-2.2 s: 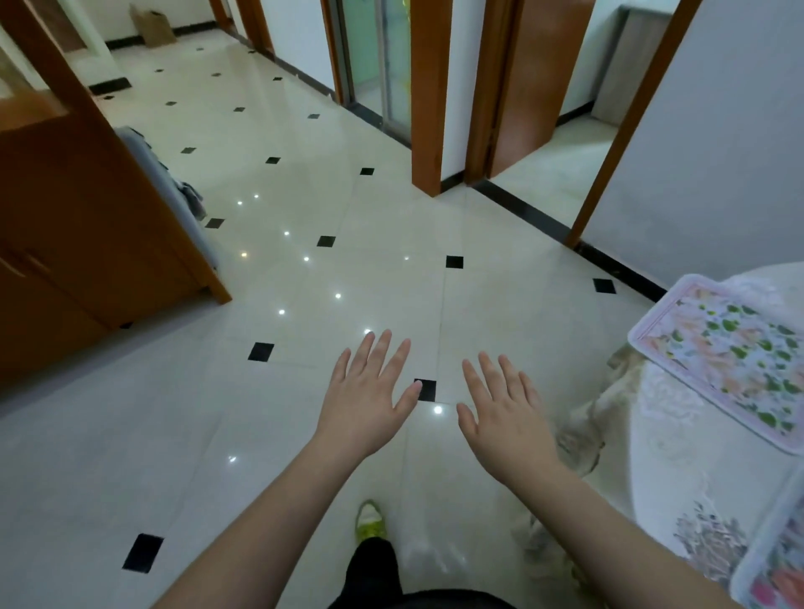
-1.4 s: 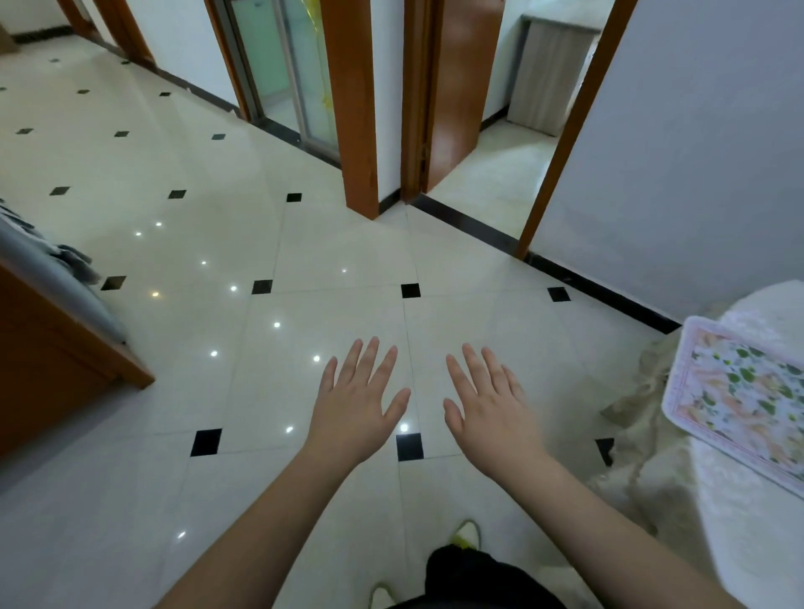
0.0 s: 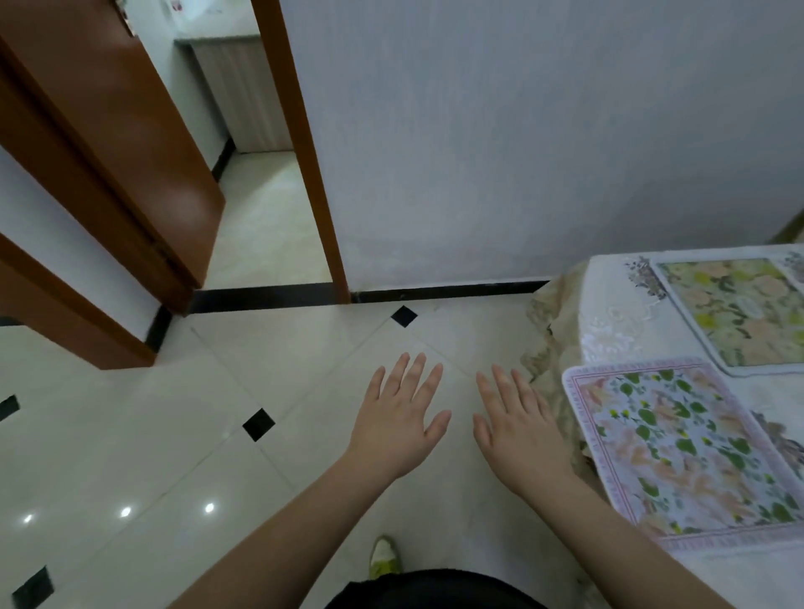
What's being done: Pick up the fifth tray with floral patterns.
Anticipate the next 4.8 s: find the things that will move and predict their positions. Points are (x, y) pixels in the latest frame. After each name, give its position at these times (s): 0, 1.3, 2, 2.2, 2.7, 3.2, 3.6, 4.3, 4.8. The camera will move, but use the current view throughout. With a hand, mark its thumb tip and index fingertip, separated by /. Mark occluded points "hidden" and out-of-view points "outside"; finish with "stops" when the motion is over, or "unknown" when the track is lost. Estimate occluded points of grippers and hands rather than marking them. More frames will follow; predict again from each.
pink-bordered tray with peach flowers and green leaves: (685, 452) (685, 452) (685, 452) (685, 452) (685, 452) (686, 436) (678, 440) (725, 411) (752, 441)
left hand: (448, 408)/(438, 358) (659, 394)/(674, 371) (649, 420)/(675, 420) (644, 412)/(670, 413) (641, 384)/(663, 376) (664, 377)/(688, 369) (664, 373)/(670, 365) (690, 345)/(726, 320) (730, 367)/(777, 345)
right hand: (476, 413)/(483, 370) (697, 438)/(726, 423) (665, 444)/(693, 459) (665, 447)/(692, 461) (707, 504)/(754, 525) (745, 511)/(785, 529) (739, 512)/(750, 507) (793, 483)/outside (791, 536)/outside

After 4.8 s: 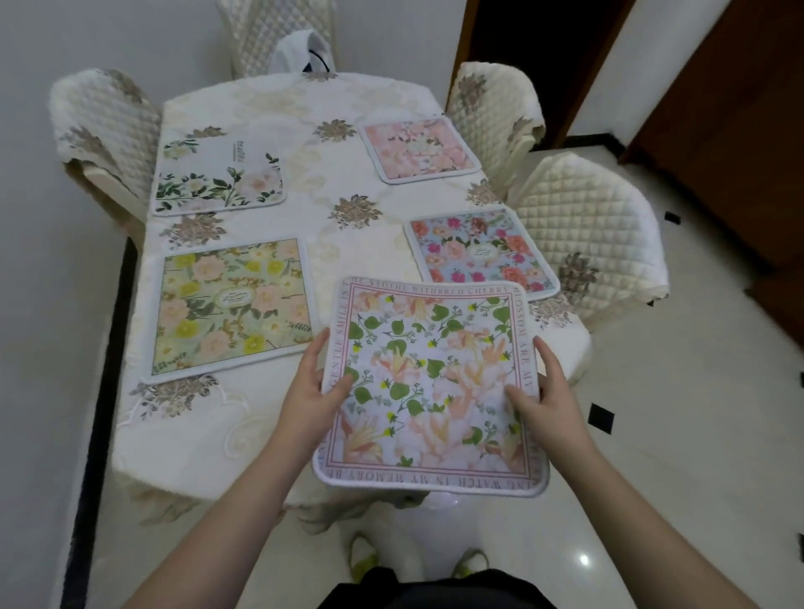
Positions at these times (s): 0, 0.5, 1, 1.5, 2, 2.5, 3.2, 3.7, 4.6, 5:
pink-bordered tray with peach flowers and green leaves: (430, 379) (566, 426) (802, 550) outside outside (798, 318) outside (750, 189) (713, 126) (697, 110)
left hand: (352, 373)/(328, 328) (503, 395)/(494, 349) (764, 491)/(755, 434) outside (759, 315)/(758, 278) (765, 273)/(760, 239) outside (721, 158)/(714, 133) (694, 98)/(685, 79) (680, 84)/(674, 64)
right hand: (507, 384)/(535, 335) (673, 466)/(712, 423) outside outside outside outside outside outside (770, 114)/(786, 90) (748, 98)/(755, 78)

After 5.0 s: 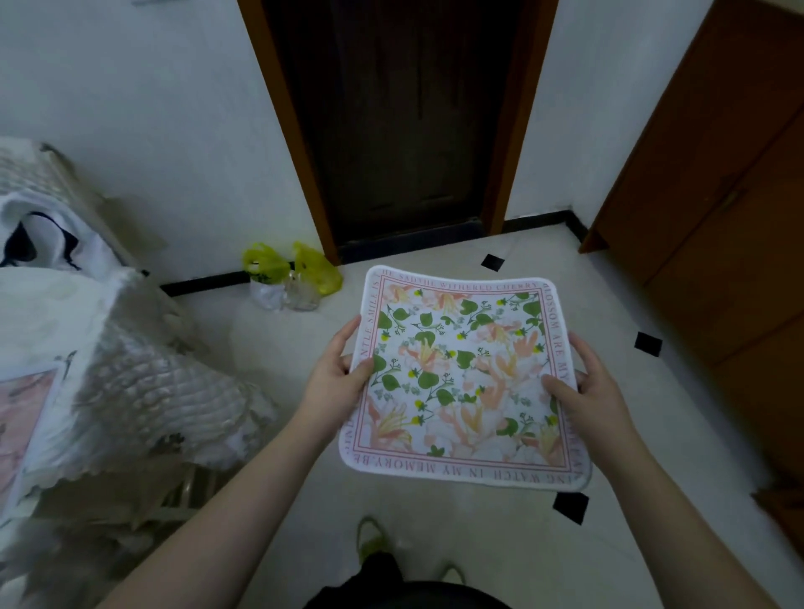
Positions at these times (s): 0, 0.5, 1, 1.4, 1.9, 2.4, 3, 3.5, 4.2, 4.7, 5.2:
pink-bordered tray with peach flowers and green leaves: (462, 373) (353, 297) (251, 260) (259, 229) (287, 197) (251, 185) (174, 170) (142, 156) (82, 180) (8, 228) outside
left hand: (373, 359)/(361, 316) (269, 298)/(254, 264) (170, 272)/(145, 243) (189, 238)/(164, 215) (226, 192)/(203, 174) (192, 187)/(168, 173) (115, 179)/(86, 170) (96, 169)/(66, 167) (38, 199)/(1, 203) outside outside
right hand: (542, 379)/(560, 332) (411, 282)/(419, 244) (298, 230)/(286, 188) (300, 197)/(293, 164) (327, 174)/(324, 147) (284, 157)/(277, 130) (200, 137)/(193, 118) (164, 124)/(144, 96) (96, 149)/(67, 129) (13, 189)/outside outside

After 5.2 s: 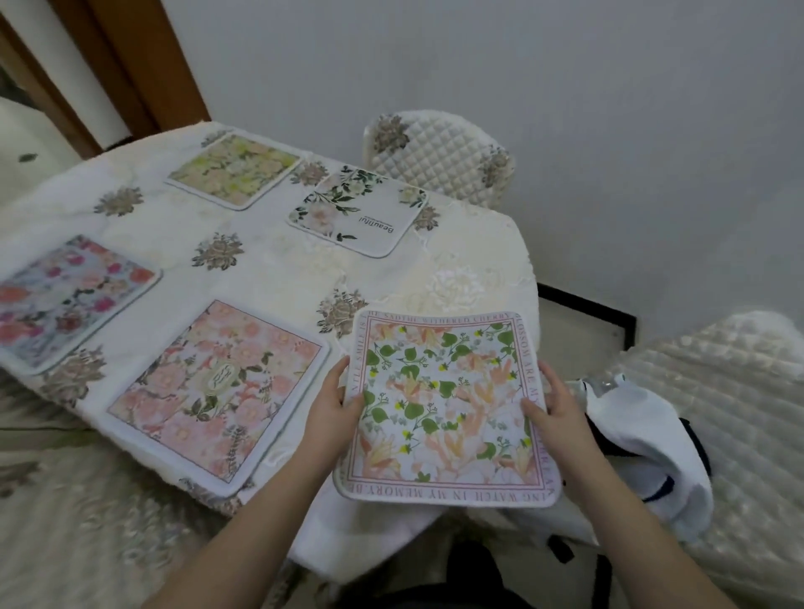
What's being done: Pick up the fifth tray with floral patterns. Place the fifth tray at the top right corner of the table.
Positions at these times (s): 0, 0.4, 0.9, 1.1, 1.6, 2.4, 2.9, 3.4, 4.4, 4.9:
pink-bordered tray with peach flowers and green leaves: (445, 402) (438, 364) (443, 344) stops
left hand: (365, 391)/(350, 356) (368, 385)/(341, 364) (406, 389)/(371, 380) (408, 390)/(381, 386) (399, 395)/(398, 390) (387, 380)/(362, 379) (380, 339)/(364, 324) (387, 337)/(369, 320) (390, 336)/(368, 316) (389, 334)/(371, 313)
right hand: (521, 399)/(534, 362) (493, 335)/(491, 304) (475, 297)/(468, 290) (465, 296)/(457, 290) (467, 290)/(459, 284) (470, 288)/(459, 281) (398, 318)/(383, 304) (386, 327)/(372, 312) (421, 294)/(414, 270) (445, 312)/(444, 289)

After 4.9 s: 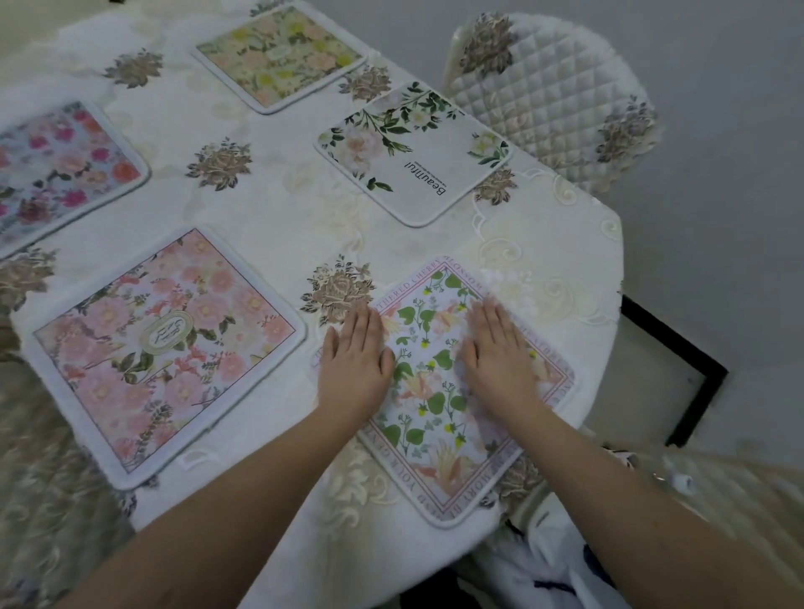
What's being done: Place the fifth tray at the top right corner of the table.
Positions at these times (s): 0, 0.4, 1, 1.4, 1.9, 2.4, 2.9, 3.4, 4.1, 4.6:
left hand: (385, 343)/(372, 305) (421, 362)/(420, 327) (389, 359)/(387, 317) (347, 367)/(344, 326) (427, 420)/(418, 382) (420, 436)/(416, 386) (362, 413)/(359, 370) (429, 367)/(429, 329) (424, 374)/(420, 329) (368, 378)/(364, 326)
right hand: (470, 336)/(480, 301) (434, 357)/(447, 320) (494, 366)/(516, 334) (537, 375)/(555, 346) (445, 414)/(464, 379) (458, 427)/(474, 386) (521, 428)/(549, 392) (459, 357)/(469, 322) (467, 370)/(483, 333) (519, 389)/(538, 357)

